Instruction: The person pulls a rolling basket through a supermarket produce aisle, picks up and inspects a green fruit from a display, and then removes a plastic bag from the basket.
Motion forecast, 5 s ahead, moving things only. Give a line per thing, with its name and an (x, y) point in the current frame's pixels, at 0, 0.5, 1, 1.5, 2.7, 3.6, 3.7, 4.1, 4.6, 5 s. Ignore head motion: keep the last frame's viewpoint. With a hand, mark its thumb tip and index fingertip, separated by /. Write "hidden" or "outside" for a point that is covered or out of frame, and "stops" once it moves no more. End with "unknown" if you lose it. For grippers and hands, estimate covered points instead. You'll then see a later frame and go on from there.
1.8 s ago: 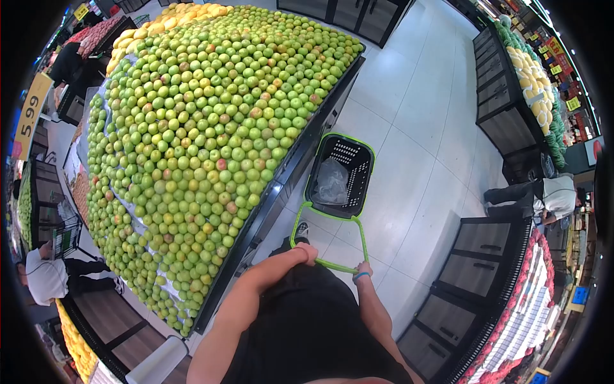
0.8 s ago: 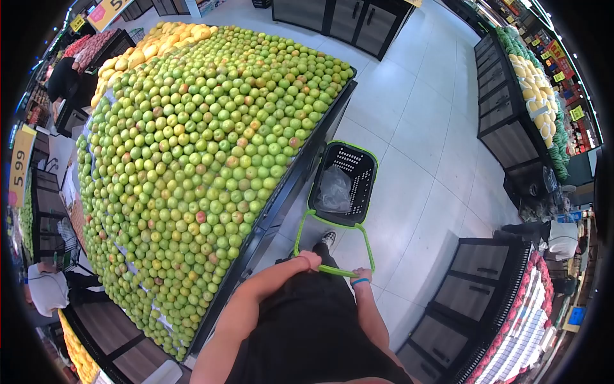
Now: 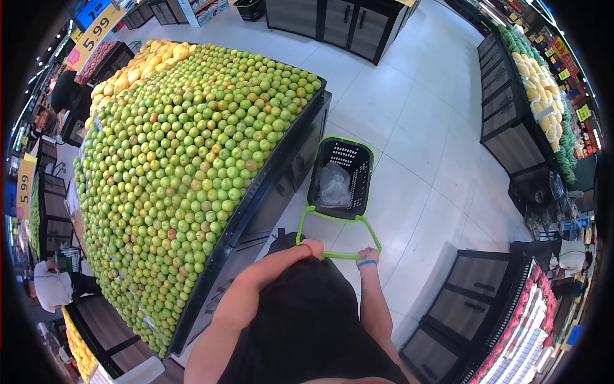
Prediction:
black rolling shopping basket with green handle: (341, 180) (346, 163) (345, 148) (353, 140) (370, 110) (351, 89) (350, 86) (349, 72) (333, 59) (320, 57)
left hand: (322, 260)/(318, 253) (339, 234)/(333, 232) (343, 214)/(338, 213) (358, 220)/(349, 219) (403, 174)/(390, 177) (394, 131)/(388, 137) (396, 127)/(390, 133) (401, 108)/(395, 114) (387, 94)/(381, 99) (378, 85)/(372, 91)
right hand: (370, 248)/(370, 248) (391, 223)/(391, 225) (392, 206)/(392, 208) (390, 202)/(389, 202) (419, 149)/(418, 149) (408, 104)/(407, 104) (407, 99)/(406, 99) (404, 83)/(404, 83) (389, 72)/(388, 73) (382, 66)/(380, 67)

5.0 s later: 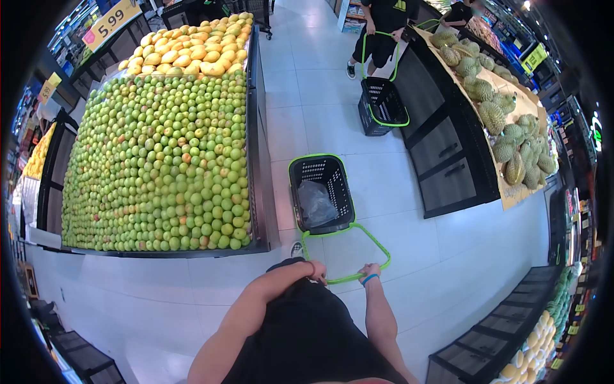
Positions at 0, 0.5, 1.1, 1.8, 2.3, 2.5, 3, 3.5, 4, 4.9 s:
black rolling shopping basket with green handle: (322, 196) (312, 175) (307, 150) (309, 118) (303, 105) (297, 98) (288, 88) (285, 75) (288, 59) (280, 51)
left hand: (326, 285)/(319, 280) (324, 263)/(318, 259) (325, 227)/(321, 224) (322, 190)/(320, 187) (315, 174)/(313, 174) (309, 161)/(308, 161) (294, 143)/(293, 144) (292, 127)/(291, 129) (295, 104)/(294, 105) (288, 86)/(287, 89)
right hand: (370, 264)/(367, 264) (369, 243)/(367, 243) (368, 211)/(366, 212) (361, 174)/(360, 173) (354, 162)/(352, 162) (347, 145)/(346, 146) (333, 132)/(333, 132) (326, 110)/(326, 110) (328, 90)/(328, 89) (319, 78)/(318, 77)

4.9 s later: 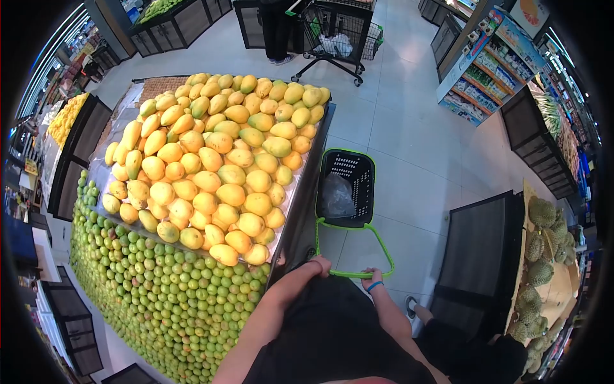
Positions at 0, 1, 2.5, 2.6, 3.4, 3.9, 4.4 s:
black rolling shopping basket with green handle: (345, 190) (350, 154) (354, 106) (353, 101) (337, 82) (324, 79) (304, 77)
left hand: (325, 276)/(324, 272) (333, 232)/(331, 229) (396, 167)/(393, 170) (400, 152)/(396, 156) (393, 112)/(390, 115) (387, 105)/(382, 108) (365, 96)/(362, 99)
right hand: (371, 269)/(370, 269) (375, 225)/(375, 226) (414, 122)/(416, 121) (412, 117)/(414, 115) (390, 84)/(391, 82) (378, 77)/(380, 75) (359, 66)/(364, 72)

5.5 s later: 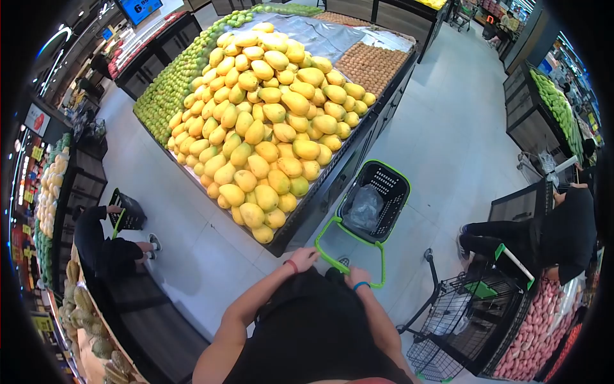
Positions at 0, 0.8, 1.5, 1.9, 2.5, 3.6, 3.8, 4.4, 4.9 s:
black rolling shopping basket with green handle: (373, 203) (387, 193) (394, 162) (394, 149) (405, 129) (427, 98) (427, 91) (430, 83) (438, 76)
left hand: (319, 255)/(317, 257) (335, 249)/(332, 249) (364, 210)/(362, 205) (371, 216)/(368, 211) (370, 191)/(367, 189) (412, 143)/(410, 139) (417, 131)/(413, 130) (423, 118)/(417, 117) (443, 111)/(436, 111)
right hand: (347, 274)/(350, 273) (366, 253)/(369, 251) (380, 231)/(381, 231) (388, 220)/(390, 220) (396, 199)/(395, 200) (432, 153)/(433, 156) (436, 142)/(437, 143) (434, 128)/(434, 129) (452, 116)/(453, 118)

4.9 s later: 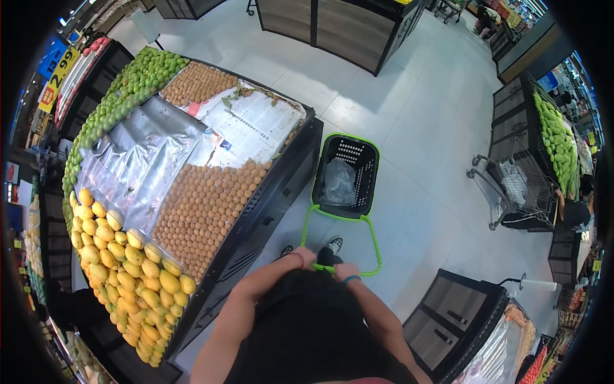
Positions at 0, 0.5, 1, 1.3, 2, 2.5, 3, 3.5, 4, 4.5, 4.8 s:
black rolling shopping basket with green handle: (345, 179) (365, 160) (366, 139) (363, 126) (361, 98) (350, 82) (322, 74) (299, 69) (283, 59) (276, 49) (270, 47)
left hand: (314, 272)/(310, 263) (359, 254)/(355, 250) (381, 227)/(373, 225) (388, 201)/(382, 203) (350, 159)/(352, 164) (355, 144)/(355, 148) (343, 124)/(345, 128) (328, 120)/(329, 124) (326, 111)/(329, 117) (320, 86)/(321, 92) (311, 59)/(312, 64)
right hand: (335, 273)/(337, 272) (380, 251)/(383, 251) (408, 221)/(409, 219) (420, 197)/(420, 196) (433, 138)/(432, 137) (425, 105)/(422, 104) (400, 85)/(399, 85) (374, 72)/(373, 72) (347, 60)/(346, 61) (337, 52)/(336, 54) (327, 48)/(327, 50)

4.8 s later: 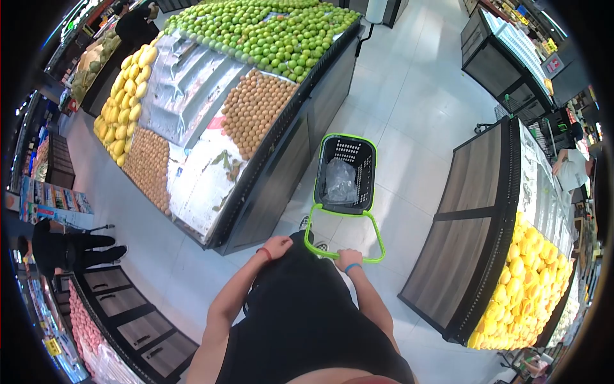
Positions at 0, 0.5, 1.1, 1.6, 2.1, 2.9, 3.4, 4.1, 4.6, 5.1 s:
black rolling shopping basket with green handle: (345, 176) (348, 152) (352, 122) (360, 107) (373, 92) (376, 68) (377, 60) (397, 49) (401, 42) (395, 31)
left hand: (291, 243)/(291, 243) (325, 213)/(329, 216) (331, 192)/(333, 191) (330, 174)/(331, 167) (341, 149)/(337, 149) (358, 122)/(352, 122) (361, 110)/(355, 110) (401, 93)/(397, 95) (419, 87)/(411, 87) (432, 67)/(425, 70)
right hand: (337, 257)/(340, 256) (346, 236)/(348, 236) (348, 204)/(350, 204) (348, 177)/(350, 176) (361, 156)/(363, 156) (377, 130)/(377, 131) (377, 117)/(379, 119) (418, 100)/(417, 101) (431, 88)/(431, 90) (438, 65)/(436, 64)

